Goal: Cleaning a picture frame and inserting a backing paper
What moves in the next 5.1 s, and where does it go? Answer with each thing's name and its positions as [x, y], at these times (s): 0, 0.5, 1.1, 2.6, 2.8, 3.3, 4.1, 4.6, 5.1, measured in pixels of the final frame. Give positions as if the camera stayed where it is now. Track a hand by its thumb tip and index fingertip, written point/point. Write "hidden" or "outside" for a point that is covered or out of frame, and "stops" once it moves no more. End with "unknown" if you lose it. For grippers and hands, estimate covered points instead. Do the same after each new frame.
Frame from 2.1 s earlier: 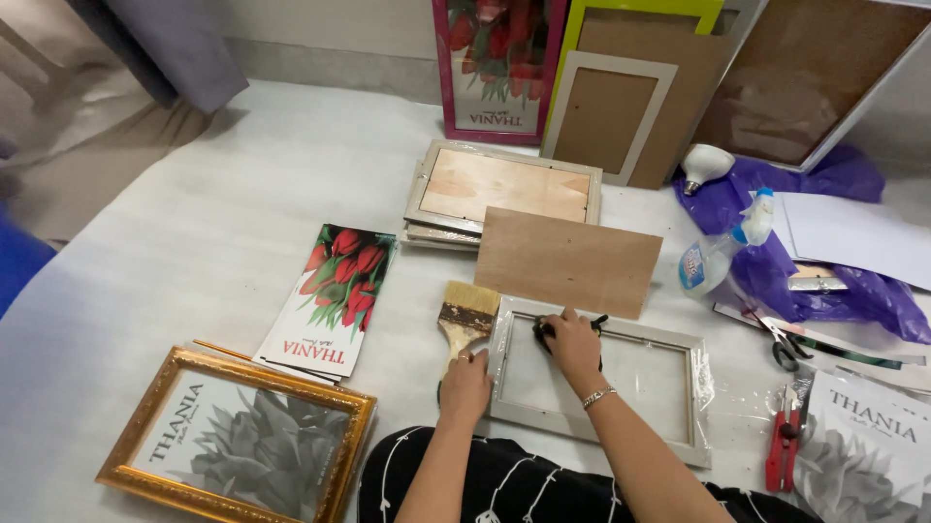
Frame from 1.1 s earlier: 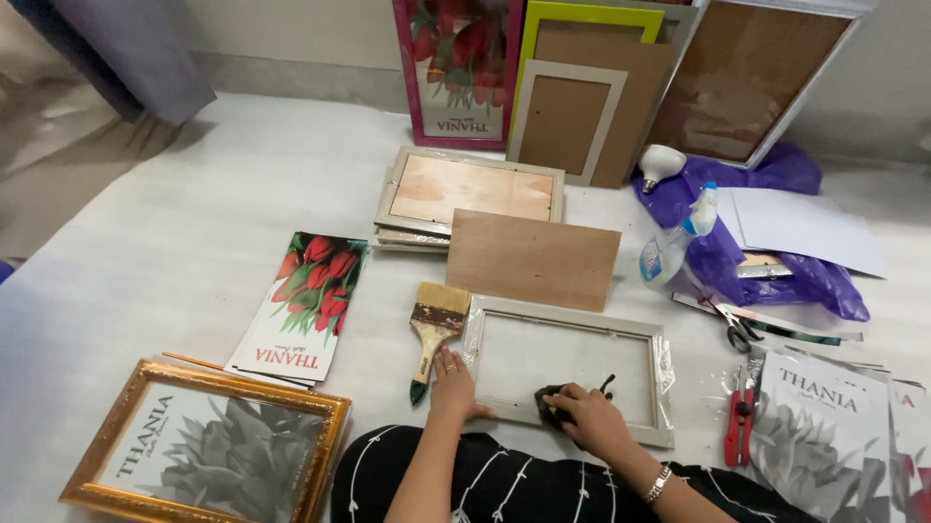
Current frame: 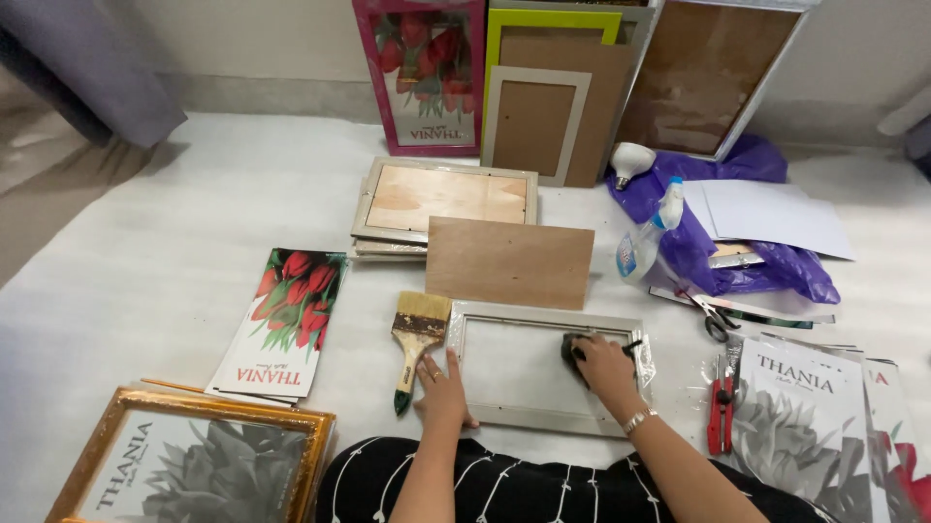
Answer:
black and yellow cleaning cloth: [580, 353] [600, 342] [604, 351] [613, 352] [613, 371] [616, 361] [611, 351] [618, 410] [590, 340]
right hand: [583, 359]/[577, 343] [602, 345]/[600, 332] [606, 351]/[609, 347] [619, 340]/[623, 344] [616, 362]/[624, 370] [624, 345]/[626, 345] [614, 335]/[622, 335] [617, 404]/[629, 397] [589, 341]/[584, 325]

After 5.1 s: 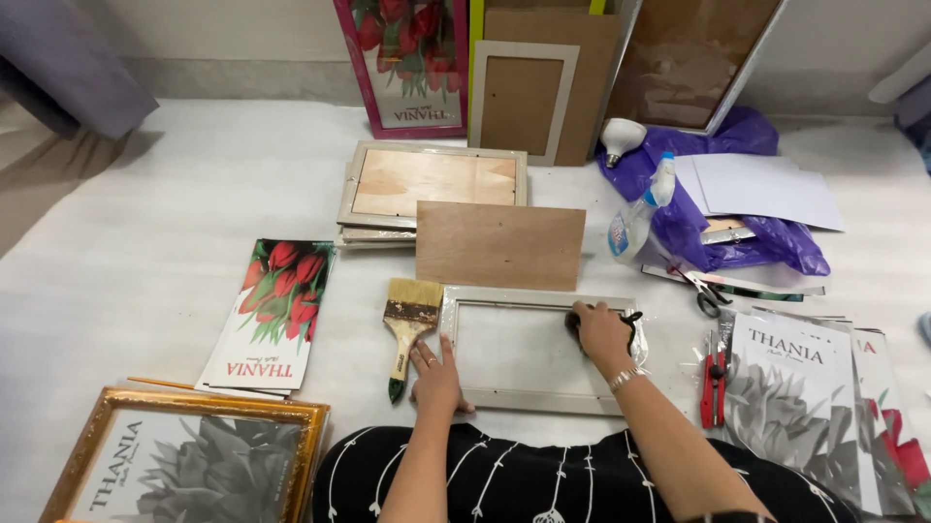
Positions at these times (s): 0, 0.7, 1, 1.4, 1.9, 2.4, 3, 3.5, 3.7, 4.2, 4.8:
black and yellow cleaning cloth: [583, 324] [575, 319] [554, 375] [561, 314] [544, 314] [512, 341] [489, 335] [481, 364] [479, 325] [478, 343] [477, 336]
left hand: [471, 411]/[442, 336] [471, 409]/[441, 334] [471, 409]/[442, 334] [473, 407]/[443, 334] [472, 408]/[443, 334] [472, 406]/[444, 334] [475, 406]/[443, 330] [458, 375]/[445, 331] [474, 407]/[443, 330] stops
right hand: [583, 326]/[577, 310] [574, 322]/[573, 306] [562, 403]/[543, 377] [557, 332]/[553, 311] [553, 330]/[535, 317] [523, 362]/[506, 351] [499, 350]/[475, 338] [484, 381]/[468, 372] [486, 342]/[467, 324] [481, 359]/[465, 344] [479, 350]/[464, 336]

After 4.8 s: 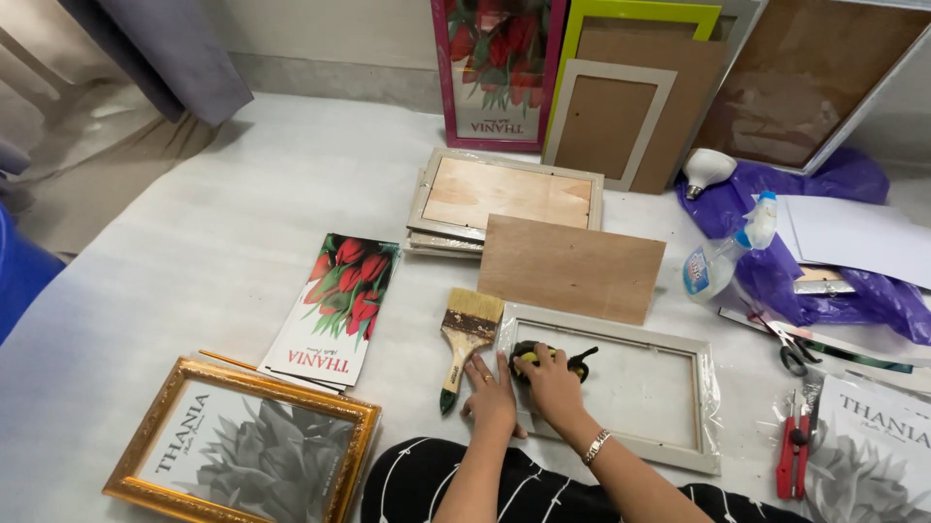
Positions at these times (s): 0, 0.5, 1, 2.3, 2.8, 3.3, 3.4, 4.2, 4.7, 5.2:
black and yellow cleaning cloth: [532, 360] [533, 333] [531, 397] [561, 389] [595, 345] [616, 363] [620, 349] [641, 361] [661, 362] [666, 427]
left hand: [521, 436]/[497, 350] [524, 432]/[498, 348] [503, 402]/[501, 349] [525, 432]/[500, 349] stops
right hand: [533, 376]/[519, 358] [525, 340]/[522, 322] [531, 411]/[516, 400] [570, 406]/[550, 389] [593, 355]/[582, 337] [617, 378]/[602, 358] [619, 362]/[609, 343] [642, 371]/[630, 352] [667, 370]/[653, 353] [675, 424]/[663, 411]

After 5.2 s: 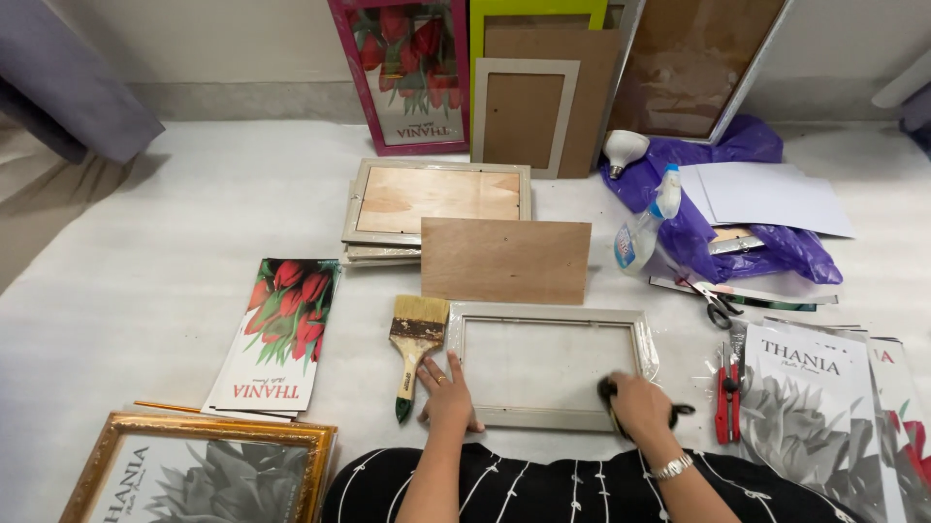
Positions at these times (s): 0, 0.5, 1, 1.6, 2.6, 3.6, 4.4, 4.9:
black and yellow cleaning cloth: [615, 397] [612, 393] [612, 338] [610, 340] [600, 338] [559, 361] [557, 323] [534, 344]
right hand: [623, 393]/[612, 382] [606, 388]/[620, 390] [618, 327]/[620, 337] [615, 324]/[618, 334] [599, 338]/[598, 326] [560, 374]/[546, 360] [560, 334]/[548, 316] [543, 354]/[524, 338]

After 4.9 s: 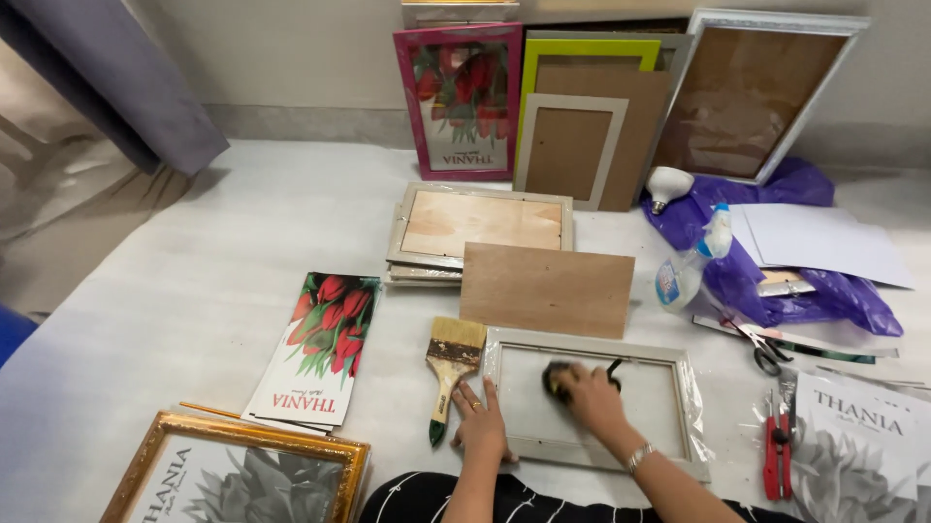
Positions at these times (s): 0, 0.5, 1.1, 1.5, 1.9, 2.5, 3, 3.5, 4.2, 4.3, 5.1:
black and yellow cleaning cloth: [564, 382] [526, 414] [519, 417] [516, 366] [517, 370] [519, 361] [519, 420] [534, 387] [553, 394] [546, 431] [593, 403]
left hand: [515, 459]/[484, 377] [504, 451]/[486, 378] [488, 434]/[486, 378] [514, 462]/[482, 378] [515, 462]/[482, 377] [515, 463]/[483, 377] [489, 431]/[485, 378] [516, 461]/[485, 377] stops
right hand: [573, 394]/[554, 375] [537, 432]/[518, 411] [522, 425]/[512, 411] [517, 373]/[507, 361] [521, 381]/[507, 368] [519, 370]/[508, 357] [520, 432]/[508, 425] [539, 406]/[529, 381] [568, 414]/[546, 390] [565, 452]/[536, 431] [612, 417]/[590, 399]

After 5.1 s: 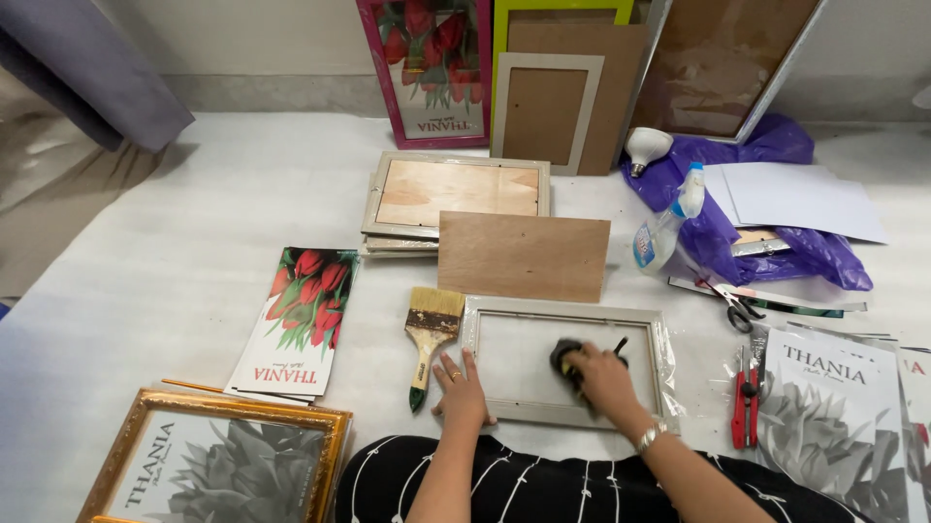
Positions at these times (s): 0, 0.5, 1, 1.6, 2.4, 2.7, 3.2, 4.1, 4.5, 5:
black and yellow cleaning cloth: [572, 362] [587, 387] [608, 366] [621, 370] [622, 391] [591, 372] [560, 356] [509, 332] [528, 335] [614, 341]
left hand: [495, 419]/[464, 349] [494, 420]/[463, 348] [492, 418]/[463, 348] [495, 419]/[464, 348] [496, 415]/[465, 346] [495, 413]/[463, 355] [579, 379]/[568, 342] [520, 339]/[504, 315] [551, 340]/[526, 316] [624, 352]/[628, 335]
right hand: [590, 374]/[569, 358] [596, 400]/[583, 381] [615, 371]/[608, 354] [628, 358]/[631, 358] [635, 361]/[639, 372] [587, 354]/[614, 341] [642, 402]/[637, 384] [651, 377]/[645, 366] [660, 368]/[651, 356] [683, 360]/[671, 350]

